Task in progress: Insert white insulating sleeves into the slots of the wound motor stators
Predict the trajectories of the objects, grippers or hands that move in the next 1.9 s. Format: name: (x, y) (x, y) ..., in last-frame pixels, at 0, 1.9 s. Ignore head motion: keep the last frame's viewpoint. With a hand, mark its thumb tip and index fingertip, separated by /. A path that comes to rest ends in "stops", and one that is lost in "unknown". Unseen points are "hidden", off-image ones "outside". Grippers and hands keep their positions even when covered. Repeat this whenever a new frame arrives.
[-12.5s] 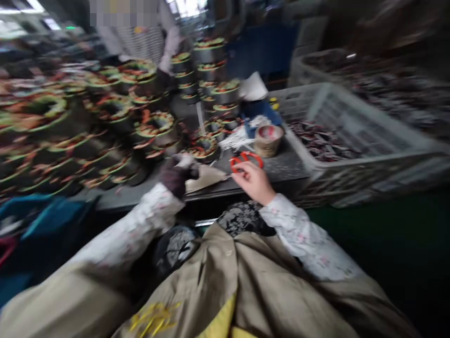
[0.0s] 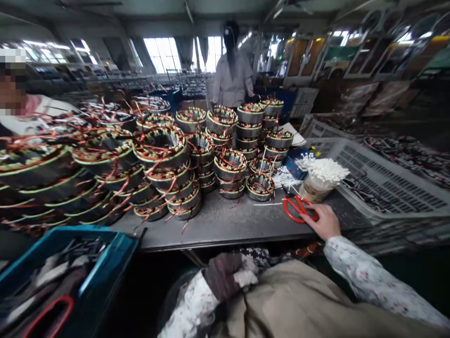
red-handled scissors: (298, 207) (312, 209)
wound motor stator: (260, 189) (274, 202)
right hand: (301, 212)/(307, 210) (319, 202)/(316, 204)

